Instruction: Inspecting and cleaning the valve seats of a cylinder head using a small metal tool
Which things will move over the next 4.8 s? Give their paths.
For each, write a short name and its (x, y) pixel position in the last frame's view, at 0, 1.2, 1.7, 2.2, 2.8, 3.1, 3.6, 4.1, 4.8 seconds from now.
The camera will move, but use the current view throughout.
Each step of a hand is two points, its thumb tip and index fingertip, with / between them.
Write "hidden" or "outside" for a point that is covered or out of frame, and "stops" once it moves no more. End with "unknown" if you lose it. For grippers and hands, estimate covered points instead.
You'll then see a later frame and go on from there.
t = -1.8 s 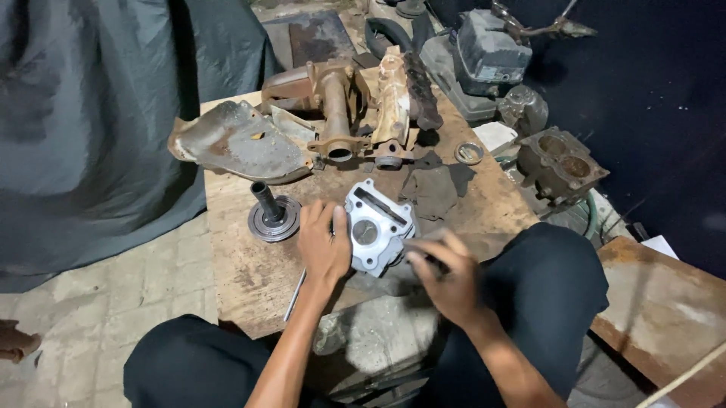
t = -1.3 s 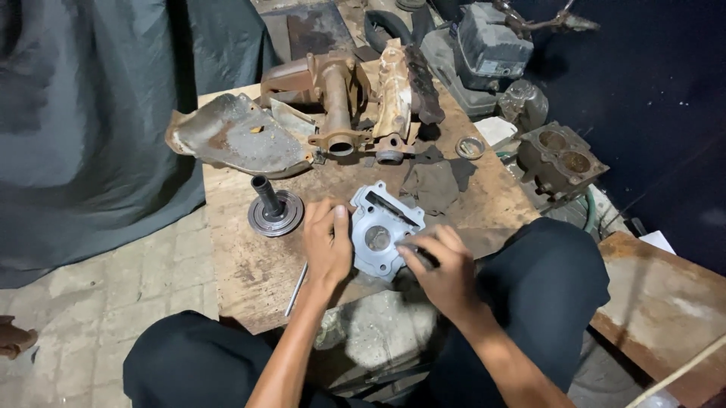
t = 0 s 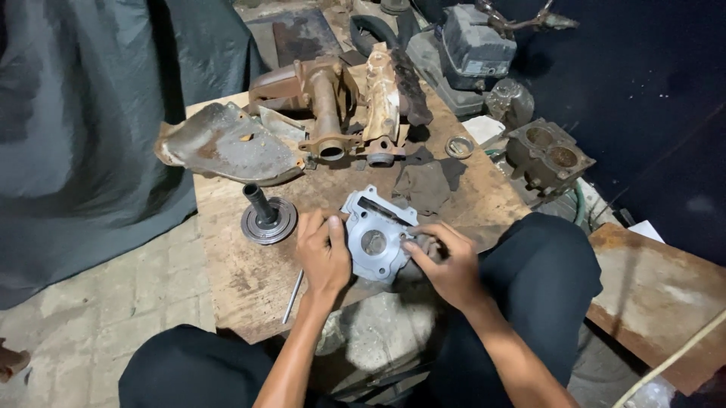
small grey piece of sandpaper: (408, 235) (407, 233) (409, 236) (413, 243) (427, 224) (420, 232) (384, 228) (388, 234) (380, 214)
left hand: (332, 214)/(352, 222) (341, 220)/(355, 225) (341, 220)/(356, 226) (348, 221)/(358, 227) (350, 219)/(362, 227) (349, 218)/(359, 225) (335, 212)/(348, 226) (341, 213)/(349, 229) (341, 209)/(346, 234)
right hand: (408, 243)/(410, 234) (401, 229)/(404, 226) (405, 235)/(405, 229) (410, 248)/(409, 235) (426, 230)/(432, 219) (422, 236)/(424, 224) (395, 233)/(386, 238) (395, 246)/(381, 234) (390, 230)/(386, 223)

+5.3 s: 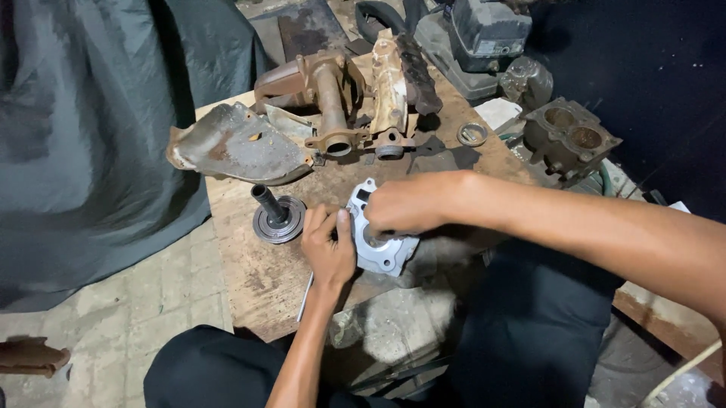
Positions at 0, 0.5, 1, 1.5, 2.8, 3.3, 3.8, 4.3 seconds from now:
small grey piece of sandpaper: hidden hidden hidden hidden (415, 239) (394, 235) stops
left hand: (342, 209)/(349, 232) (341, 208)/(348, 229) (344, 207)/(348, 233) (349, 209)/(353, 231) (347, 220)/(347, 228) (348, 221)/(349, 228) stops
right hand: (392, 226)/(393, 227) (374, 232)/(395, 242) (371, 209)/(392, 218) (373, 225)/(397, 235) (419, 241)/(415, 236) (402, 252)/(399, 243) (405, 273)/(397, 232) (399, 279)/(395, 234)

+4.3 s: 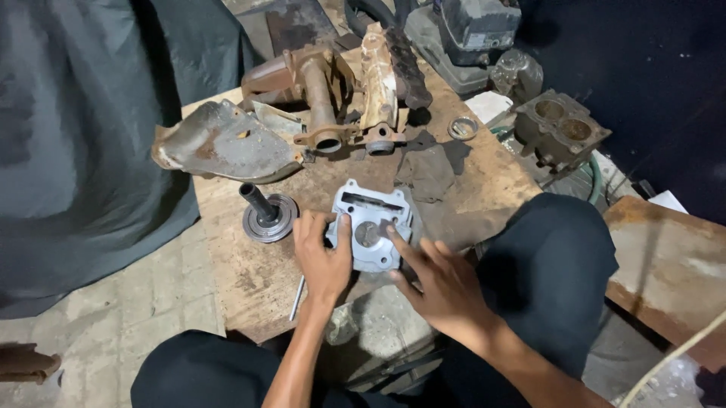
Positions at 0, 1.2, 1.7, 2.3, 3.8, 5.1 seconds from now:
small grey piece of sandpaper: (386, 228) (382, 220) (381, 222) (389, 229) (369, 214) (354, 227)
left hand: (346, 219)/(337, 225) (342, 216)/(332, 220) (349, 219)/(336, 222) (344, 214)/(335, 220) (344, 218)/(333, 224) (359, 238)/(352, 231)
right hand: (394, 274)/(389, 229) (378, 262)/(390, 217) (380, 274)/(392, 218) (389, 288)/(399, 227) (366, 281)/(384, 215) (390, 199)/(397, 186)

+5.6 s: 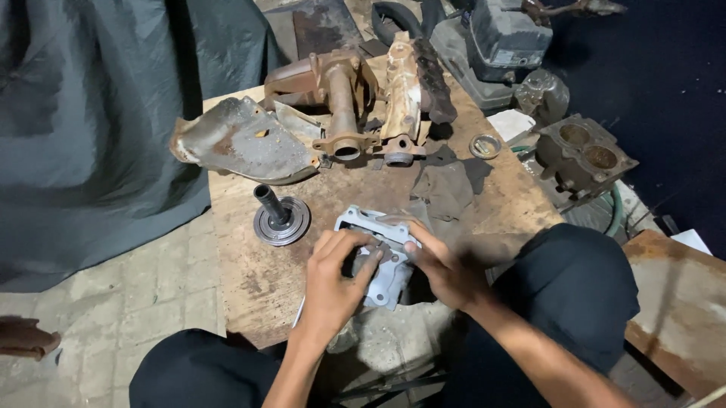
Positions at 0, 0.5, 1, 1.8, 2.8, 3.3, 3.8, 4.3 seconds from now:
small grey piece of sandpaper: (369, 252) (380, 243) (373, 242) (374, 250) (380, 247) (351, 234) (364, 242) (394, 237)
left hand: (381, 255)/(376, 246) (382, 250)/(380, 248) (377, 251)/(382, 233) (379, 259)/(375, 239) (382, 257)/(373, 233) (346, 231)/(339, 235) (359, 242)/(356, 241) (401, 242)/(389, 238)
right hand: (399, 245)/(388, 221) (392, 235)/(389, 214) (402, 238)/(381, 224) (385, 241)/(380, 212) (400, 236)/(398, 214) (397, 239)/(377, 228) (420, 222)/(403, 205) (412, 227)/(393, 215)

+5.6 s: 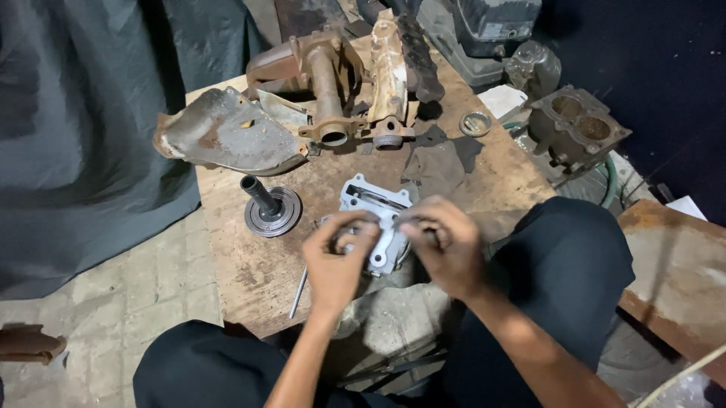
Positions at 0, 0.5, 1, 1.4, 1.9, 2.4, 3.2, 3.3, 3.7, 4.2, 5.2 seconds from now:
silver aluminium cylinder head: (372, 223) (383, 232) (384, 240) (375, 233) (375, 231) (376, 230) (372, 225) stops
small grey piece of sandpaper: (400, 222) (445, 208) (430, 228) (417, 228) (417, 223) (421, 207) (402, 235) (395, 238) (392, 253) (389, 246) (386, 237)
left hand: (377, 226)/(372, 216) (368, 225)/(351, 214) (376, 246)/(349, 213) (361, 234)/(339, 213) (360, 231)/(338, 209) (362, 230)/(339, 212) (394, 252)/(391, 242) (388, 251)/(384, 244) (383, 263)/(379, 257) (384, 259)/(379, 250) (381, 250)/(384, 236)
right hand: (400, 227)/(400, 217) (445, 212)/(444, 200) (434, 237)/(439, 226) (425, 247)/(418, 239) (418, 235)/(418, 222) (423, 219)/(422, 201) (416, 243)/(406, 222) (401, 270)/(400, 233) (413, 248)/(407, 239) (403, 248)/(400, 247) (394, 252)/(386, 237)

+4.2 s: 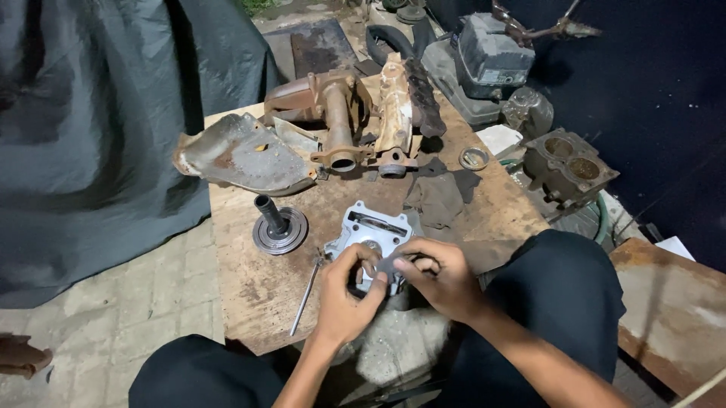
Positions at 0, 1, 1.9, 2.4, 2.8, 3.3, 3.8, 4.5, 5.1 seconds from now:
small grey piece of sandpaper: (387, 265) (384, 256) (415, 227) (405, 233) (401, 225) (400, 226) (404, 234) (414, 232) (404, 220)
left hand: (382, 277)/(378, 269) (379, 269)/(382, 256) (411, 274)/(337, 212) (403, 291)/(348, 216) (400, 290)/(351, 214) (406, 288)/(352, 215) (399, 290)/(352, 215) stops
right hand: (400, 268)/(397, 267) (392, 271)/(384, 256) (417, 238)/(416, 217) (406, 235)/(405, 232) (402, 234)/(402, 232) (404, 232)/(399, 224) (411, 236)/(405, 234) (412, 243)/(402, 221) (397, 227)/(400, 211)

